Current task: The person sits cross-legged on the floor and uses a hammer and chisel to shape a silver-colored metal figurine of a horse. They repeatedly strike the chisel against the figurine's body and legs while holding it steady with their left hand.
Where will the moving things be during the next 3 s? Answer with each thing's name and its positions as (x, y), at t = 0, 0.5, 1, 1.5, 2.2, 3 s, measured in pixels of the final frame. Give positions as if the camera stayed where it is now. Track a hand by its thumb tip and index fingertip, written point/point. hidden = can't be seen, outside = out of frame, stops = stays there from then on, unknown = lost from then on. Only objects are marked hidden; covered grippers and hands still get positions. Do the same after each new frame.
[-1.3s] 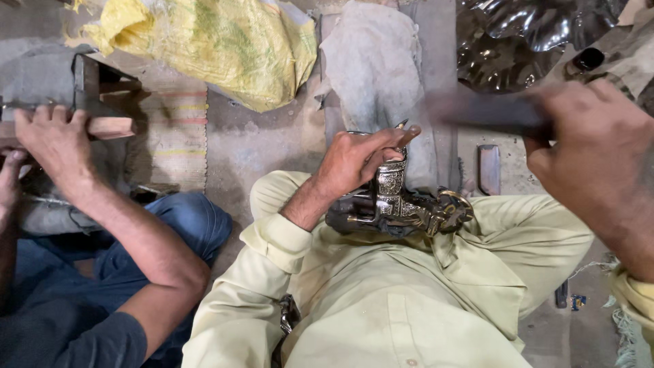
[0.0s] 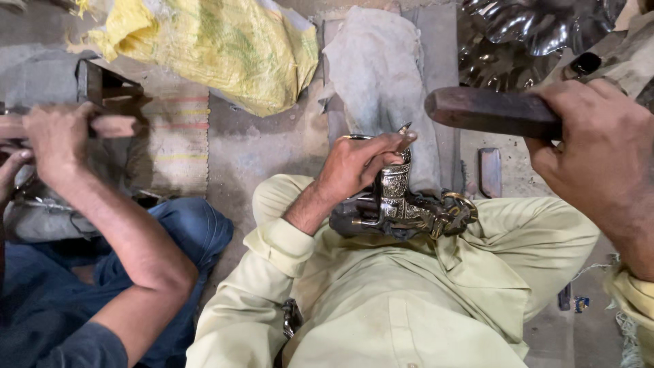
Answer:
dark wooden mallet bar: (505, 113) (492, 129) (491, 131) (489, 140) (479, 130) (489, 130)
right hand: (533, 129)/(533, 106) (533, 132)/(535, 102) (537, 150)/(543, 127) (531, 160)/(532, 128) (519, 144)/(513, 108) (535, 147)/(538, 117)

